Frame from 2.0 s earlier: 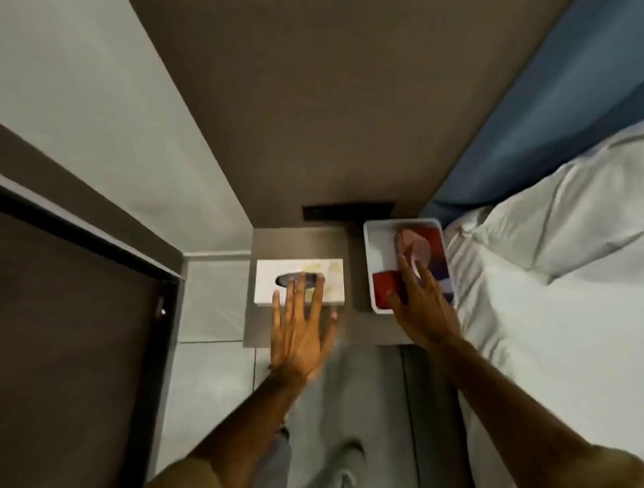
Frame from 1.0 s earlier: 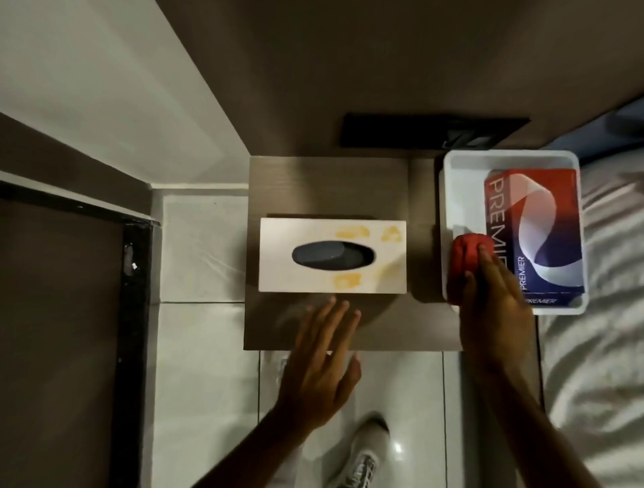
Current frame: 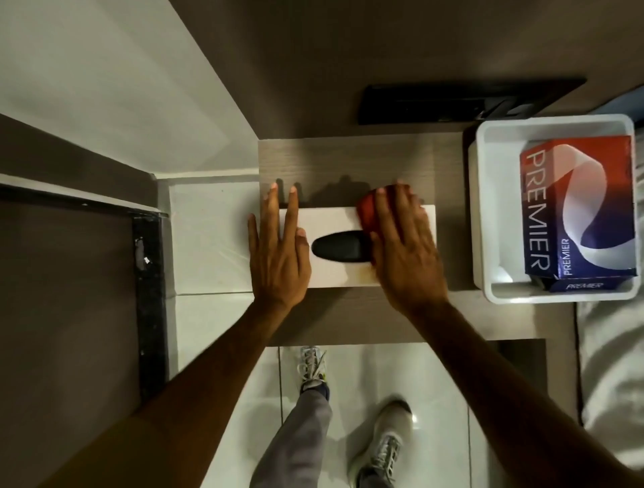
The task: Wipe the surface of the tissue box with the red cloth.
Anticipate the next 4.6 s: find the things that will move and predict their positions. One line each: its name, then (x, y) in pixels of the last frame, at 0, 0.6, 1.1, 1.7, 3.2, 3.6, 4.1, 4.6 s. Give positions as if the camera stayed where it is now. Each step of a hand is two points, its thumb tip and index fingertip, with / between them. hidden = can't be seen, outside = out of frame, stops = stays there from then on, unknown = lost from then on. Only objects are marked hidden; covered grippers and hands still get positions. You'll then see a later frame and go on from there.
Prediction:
red cloth: (382, 211) (363, 199) (339, 198) (359, 258) (371, 199) (412, 218) (391, 246) (373, 210)
left hand: (295, 227)/(289, 193) (293, 220)/(285, 186) (287, 220)/(278, 186) (291, 224)/(284, 191) stops
right hand: (373, 234)/(387, 193) (339, 211)/(361, 176) (328, 233)/(331, 178) (362, 292)/(362, 249) (351, 220)/(374, 180) (395, 232)/(419, 197) (366, 263)/(394, 231) (352, 239)/(371, 195)

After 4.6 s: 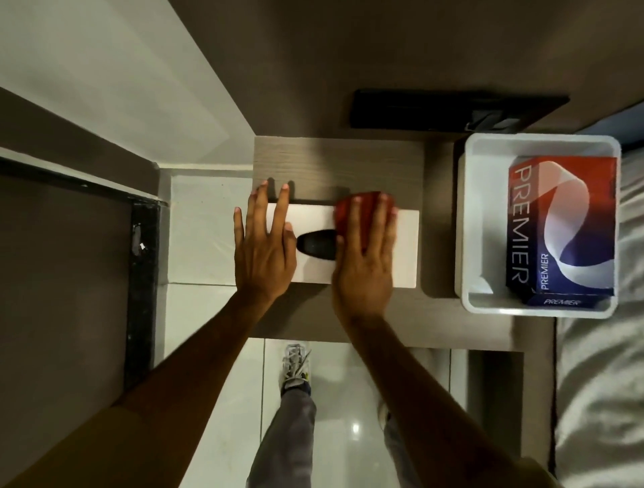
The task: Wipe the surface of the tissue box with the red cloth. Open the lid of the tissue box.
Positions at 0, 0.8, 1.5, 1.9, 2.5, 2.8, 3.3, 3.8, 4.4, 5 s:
red cloth: (363, 217) (336, 241) (491, 261) (501, 266) (486, 266) stops
white tissue box lid with oval slot: (337, 246) (337, 246) (337, 246) (337, 246) (341, 247) (339, 248) (339, 244) (342, 243) (349, 251) (329, 312)
left hand: (287, 222)/(280, 189) (287, 222)/(282, 190) (310, 244)/(258, 214) (309, 246)/(268, 239) (309, 239)/(269, 230) (309, 238)/(266, 230) (307, 239)/(271, 228) (309, 235)/(271, 221) (311, 245)/(276, 231) (299, 306)/(263, 296)
right hand: (341, 244)/(361, 202) (327, 279)/(333, 232) (495, 275)/(512, 259) (481, 275)/(490, 257) (375, 245)/(417, 241) (370, 241)/(409, 239) (375, 237)/(413, 229) (379, 237)/(418, 231) (393, 250)/(431, 234) (367, 311)/(401, 296)

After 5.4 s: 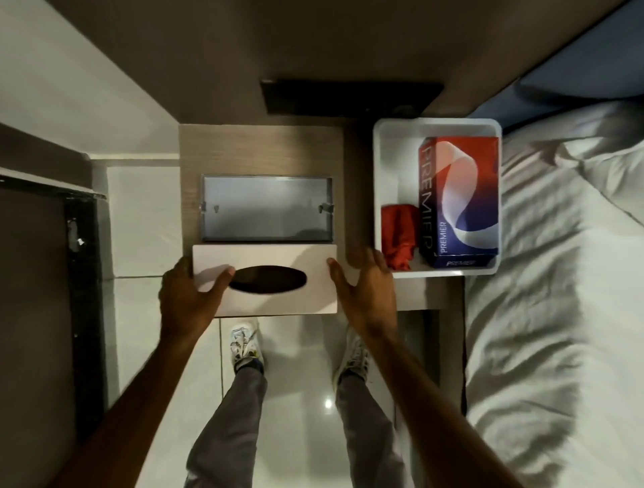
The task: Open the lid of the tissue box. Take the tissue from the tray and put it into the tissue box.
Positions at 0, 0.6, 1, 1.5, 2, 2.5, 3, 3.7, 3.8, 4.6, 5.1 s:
white tissue box lid with oval slot: (266, 279) (283, 277) stops
red and blue Premier tissue carton: (459, 201) (478, 195) (504, 184) (507, 186) (524, 191) (516, 190) (502, 187) (479, 186) (485, 193) stops
stack of white tissues: hidden hidden hidden hidden (580, 194) (580, 194) (547, 200) outside outside (285, 216) (249, 199)
left hand: (233, 270)/(204, 264) (370, 259)/(366, 240) (515, 256)/(484, 211) (514, 223)/(515, 169) (518, 190)/(536, 133) (515, 189)/(522, 145) (506, 189)/(517, 146) (463, 262)/(458, 222) (441, 266)/(431, 248) (257, 223)/(244, 190) (221, 233)/(242, 203)
right hand: (328, 260)/(353, 241) (448, 256)/(481, 229) (532, 227)/(533, 209) (554, 200)/(544, 177) (625, 203)/(608, 164) (629, 209)/outside (508, 229)/(516, 183) (638, 318)/(627, 290) outside/(624, 290) (338, 216)/(352, 196) (337, 202)/(332, 200)

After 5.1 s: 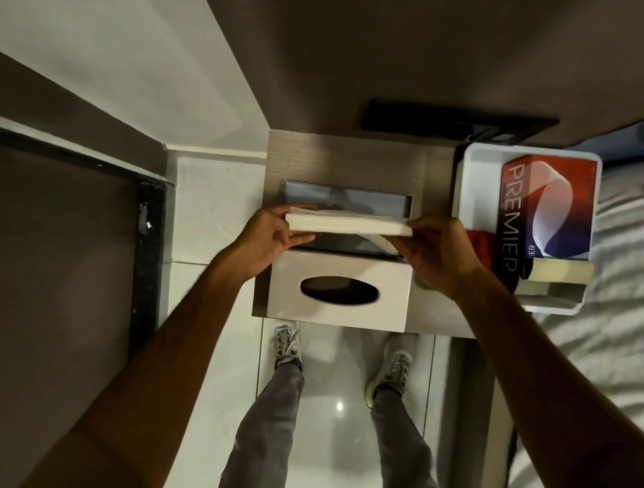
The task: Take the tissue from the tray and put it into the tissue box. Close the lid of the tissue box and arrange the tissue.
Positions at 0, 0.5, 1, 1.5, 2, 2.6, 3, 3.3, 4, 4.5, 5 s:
white tissue box lid with oval slot: (339, 290) (339, 290) (339, 290) (341, 291) (348, 240) (349, 218) (350, 219) (348, 218) stops
stack of white tissues: (349, 223) (344, 220) (350, 222) (352, 221) (352, 221) (352, 221) (352, 221) (352, 221) (352, 221) (333, 218) (336, 218)
left hand: (293, 244)/(314, 216) (310, 208)/(296, 217) (307, 208)/(300, 207) (303, 273)/(284, 270) (311, 233)/(278, 214) (317, 209)/(283, 193) (318, 210)/(284, 193) (306, 205)/(286, 202) (298, 210)/(281, 209) stops
right hand: (409, 225)/(404, 222) (389, 217)/(394, 214) (386, 224)/(398, 222) (374, 283)/(403, 280) (382, 241)/(416, 233) (383, 216)/(416, 210) (379, 217)/(416, 210) (384, 209)/(413, 191) (345, 227)/(348, 214) (354, 200)/(357, 199) (355, 203)/(360, 197)

